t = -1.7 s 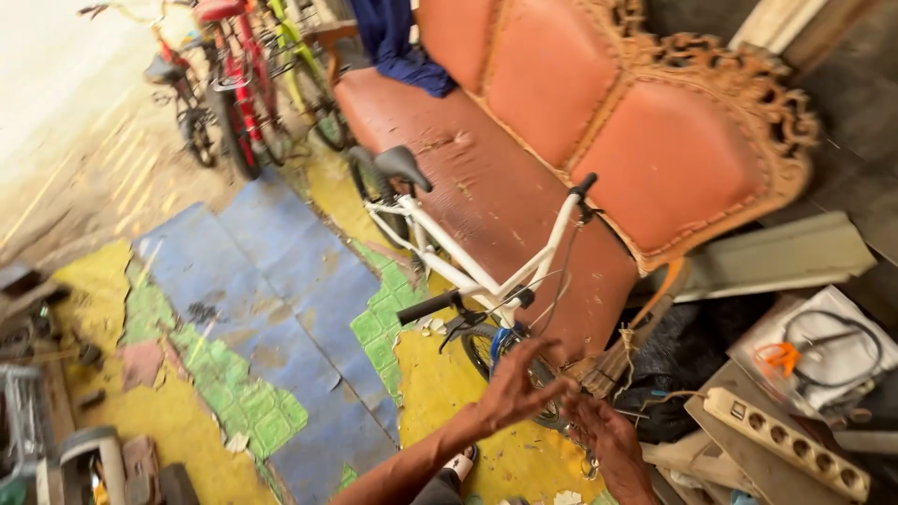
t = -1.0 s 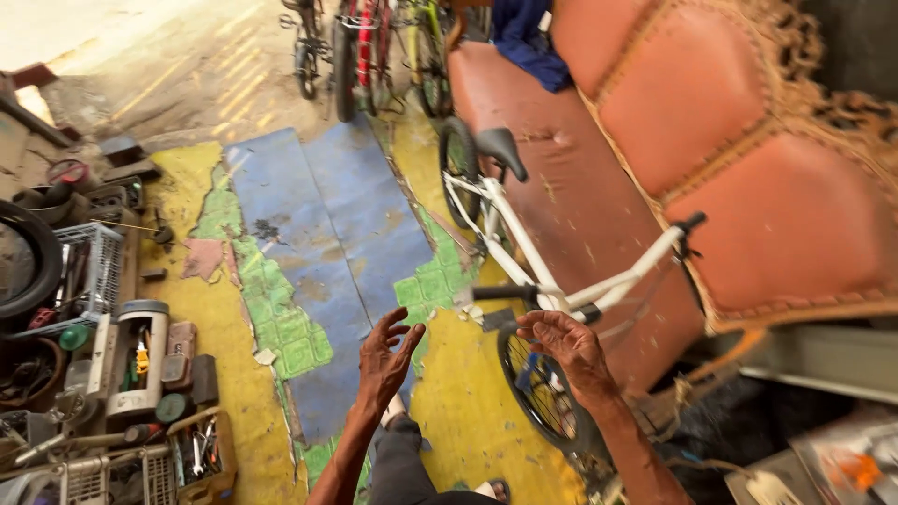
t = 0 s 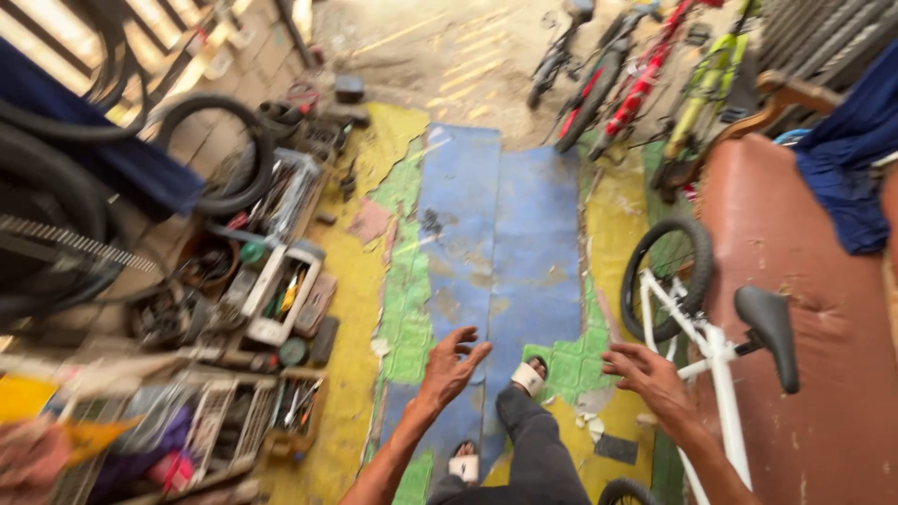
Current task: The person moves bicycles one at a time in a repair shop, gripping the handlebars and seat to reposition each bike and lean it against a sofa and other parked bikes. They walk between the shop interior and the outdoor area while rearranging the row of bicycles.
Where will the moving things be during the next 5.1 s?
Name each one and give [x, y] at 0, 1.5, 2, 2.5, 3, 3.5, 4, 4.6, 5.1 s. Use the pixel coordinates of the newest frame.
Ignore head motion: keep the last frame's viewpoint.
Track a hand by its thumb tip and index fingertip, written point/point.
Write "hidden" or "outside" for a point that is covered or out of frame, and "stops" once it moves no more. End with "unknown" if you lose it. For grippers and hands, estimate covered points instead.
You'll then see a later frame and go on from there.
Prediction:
small red child's bike with black seat: [557, 53] [557, 53] [557, 53] [557, 53] [557, 53] [557, 53] [572, 57] [561, 70] [544, 79]
left hand: [489, 346]/[474, 327] [455, 93]/[448, 99] [466, 38]/[458, 46] outside outside outside outside outside outside
right hand: [618, 355]/[613, 348] [560, 117]/[558, 129] [551, 64]/[553, 72] [566, 15]/[569, 26] outside outside outside outside outside/[577, 9]

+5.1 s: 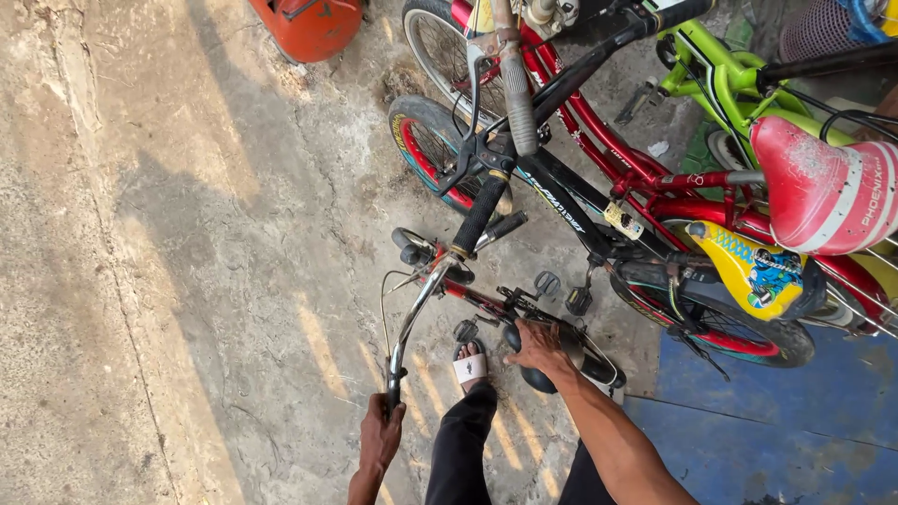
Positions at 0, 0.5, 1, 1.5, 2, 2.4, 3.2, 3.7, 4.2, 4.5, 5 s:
small red child's bike with black seat: [491, 306] [504, 329] [534, 359] [590, 417] [667, 499] outside outside outside outside outside outside
left hand: [402, 399]/[392, 401] [390, 406]/[383, 416] [411, 433]/[370, 431] [529, 466]/[515, 409] outside outside outside outside outside outside outside
right hand: [505, 360]/[518, 317] [517, 380]/[524, 341] [558, 443]/[565, 395] outside/[642, 477] outside outside outside outside outside outside outside

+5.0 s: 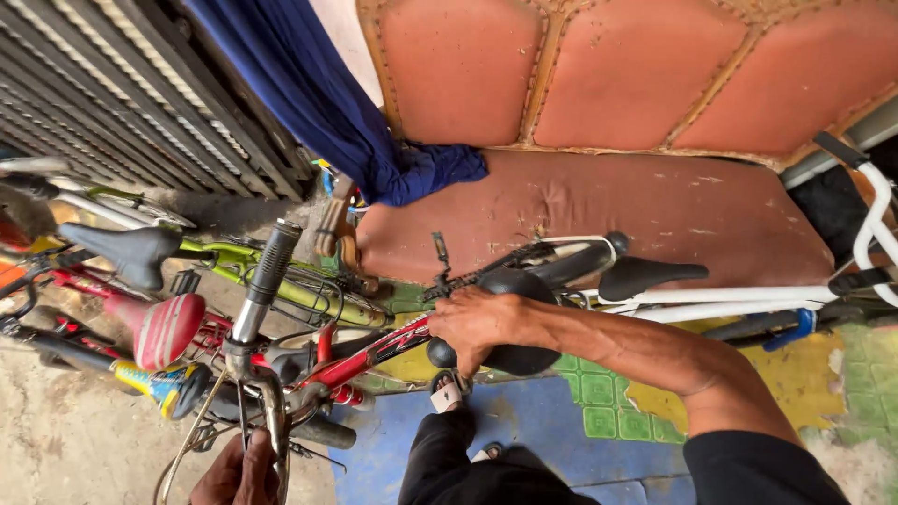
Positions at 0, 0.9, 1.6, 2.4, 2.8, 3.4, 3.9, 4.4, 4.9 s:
small red child's bike with black seat: [410, 337] [500, 224] [636, 155] [675, 142] [674, 140] [645, 144] [624, 148] [596, 134] [590, 132]
left hand: [258, 440]/[271, 438] [428, 229]/[424, 245] [657, 58]/[649, 84] [692, 27]/[670, 28] [694, 54]/[691, 12] [644, 71]/[642, 44] [604, 63]/[607, 37] [574, 35]/[573, 11] [571, 28]/[568, 8]
right hand: [472, 374]/[453, 338] [600, 217]/[580, 200] [708, 151]/[695, 122] [743, 98]/[751, 62] [739, 101]/[746, 60] [715, 109]/[723, 73] [682, 112]/[690, 78] [649, 100]/[654, 62] [643, 91]/[653, 49]

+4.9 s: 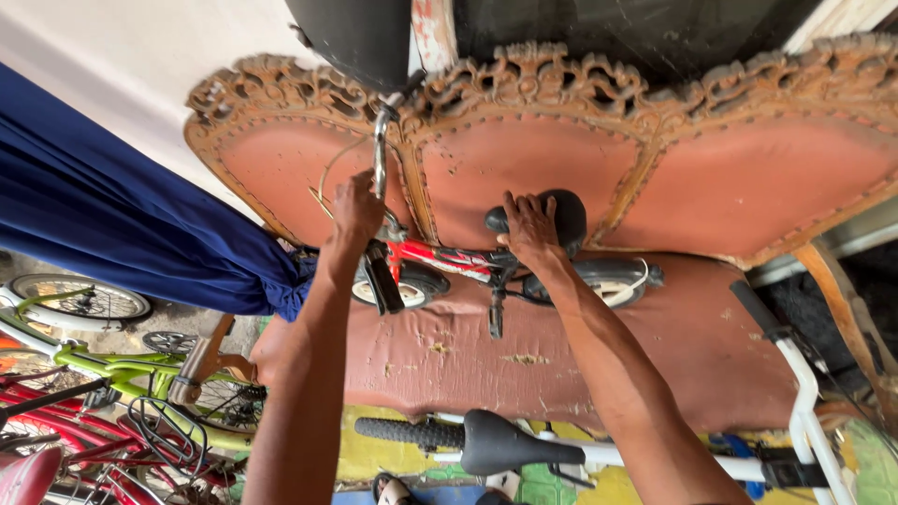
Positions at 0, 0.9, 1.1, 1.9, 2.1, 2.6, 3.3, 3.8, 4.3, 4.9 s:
black bike with yellow seat: hidden hidden outside outside outside outside outside outside [48, 501] [82, 489]
left hand: [370, 198]/[375, 167] [361, 417]/[333, 401] [347, 444]/[316, 434] outside outside outside outside outside outside outside
right hand: [496, 238]/[504, 189] [554, 383]/[559, 366] [524, 379]/[527, 361] outside outside outside outside outside outside outside

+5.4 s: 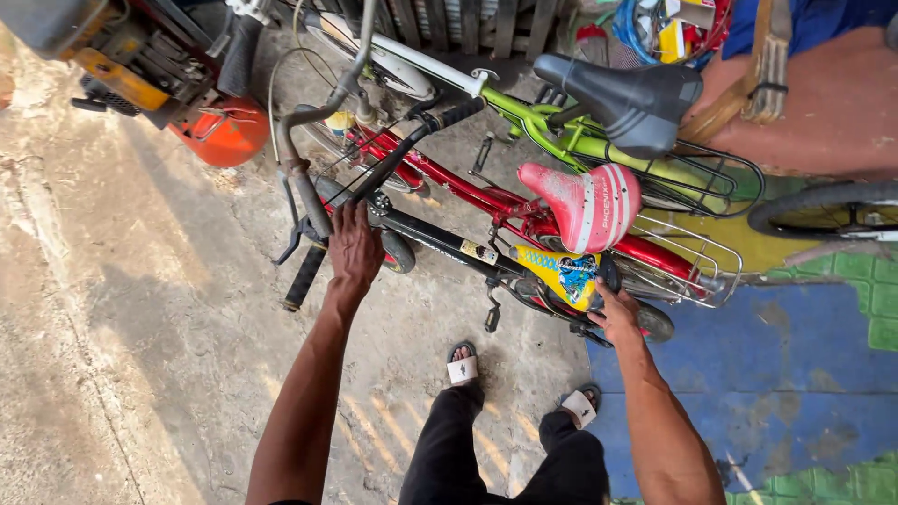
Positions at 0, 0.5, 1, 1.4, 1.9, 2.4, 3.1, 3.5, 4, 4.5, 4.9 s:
black bike with yellow seat: [477, 252] [474, 272] [459, 296] [453, 310] [463, 331] [511, 362] [570, 374] [575, 381] [565, 394] [563, 392] [551, 388]
left hand: [381, 228]/[363, 191] [374, 255]/[347, 217] [347, 279]/[333, 270] [347, 289]/[332, 293] [363, 301]/[344, 327] [433, 339]/[413, 356] [533, 383]/[504, 369] [536, 388]/[524, 375] [522, 422]/[497, 429] [535, 393]/[515, 402] [520, 390]/[501, 404]
right hand: [593, 269]/[598, 268] [585, 296]/[586, 296] [576, 345]/[574, 343] [567, 361]/[569, 356] [580, 382]/[584, 383] [652, 438]/[652, 437] [735, 454]/[739, 446] [737, 457]/[736, 452] [734, 470]/[728, 466] [756, 469]/[741, 466] [658, 473]/[672, 466]

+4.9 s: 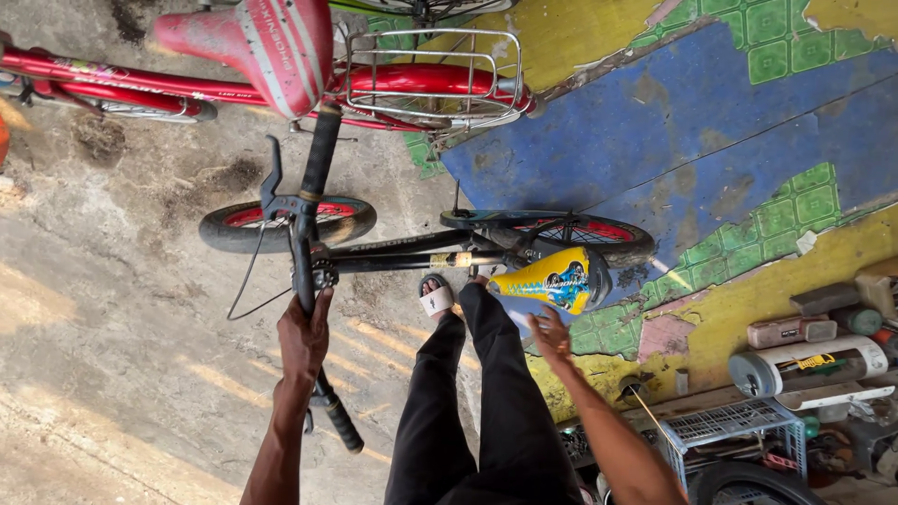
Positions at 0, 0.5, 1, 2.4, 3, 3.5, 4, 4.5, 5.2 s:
black bike with yellow seat: [449, 258] [447, 258] [448, 252] [594, 362] outside hidden hidden hidden hidden
left hand: [329, 291]/[323, 312] [323, 301]/[312, 331] [321, 292]/[313, 324] [344, 415]/[313, 463] outside unknown
right hand: [520, 304]/[540, 290] [501, 253]/[522, 251] [477, 257]/[529, 233] [685, 278]/[706, 250] outside unknown

